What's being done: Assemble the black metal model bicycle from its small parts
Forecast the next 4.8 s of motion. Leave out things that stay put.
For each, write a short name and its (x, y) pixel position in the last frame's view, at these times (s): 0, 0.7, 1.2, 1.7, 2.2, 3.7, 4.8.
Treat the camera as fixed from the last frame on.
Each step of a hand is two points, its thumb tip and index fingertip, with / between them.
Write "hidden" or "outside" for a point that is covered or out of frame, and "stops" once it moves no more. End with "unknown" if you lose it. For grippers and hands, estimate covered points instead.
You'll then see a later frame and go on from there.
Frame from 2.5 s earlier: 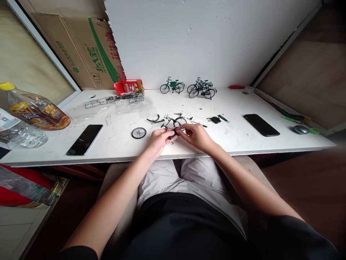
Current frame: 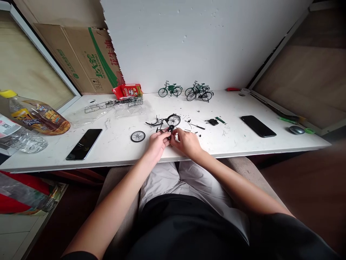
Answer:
right hand: (173, 137)/(174, 135) (179, 131)/(178, 132) (179, 132)/(179, 132) (178, 134)/(178, 133) (175, 132)/(173, 132) (172, 131)/(171, 129) (181, 115)/(177, 108)

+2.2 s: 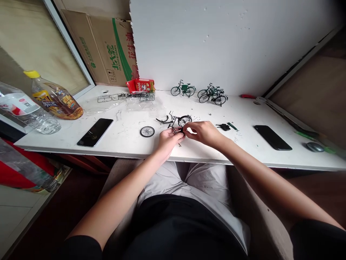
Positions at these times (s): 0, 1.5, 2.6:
right hand: (186, 132)/(185, 132) (184, 130)/(182, 128) (196, 115)/(192, 108)

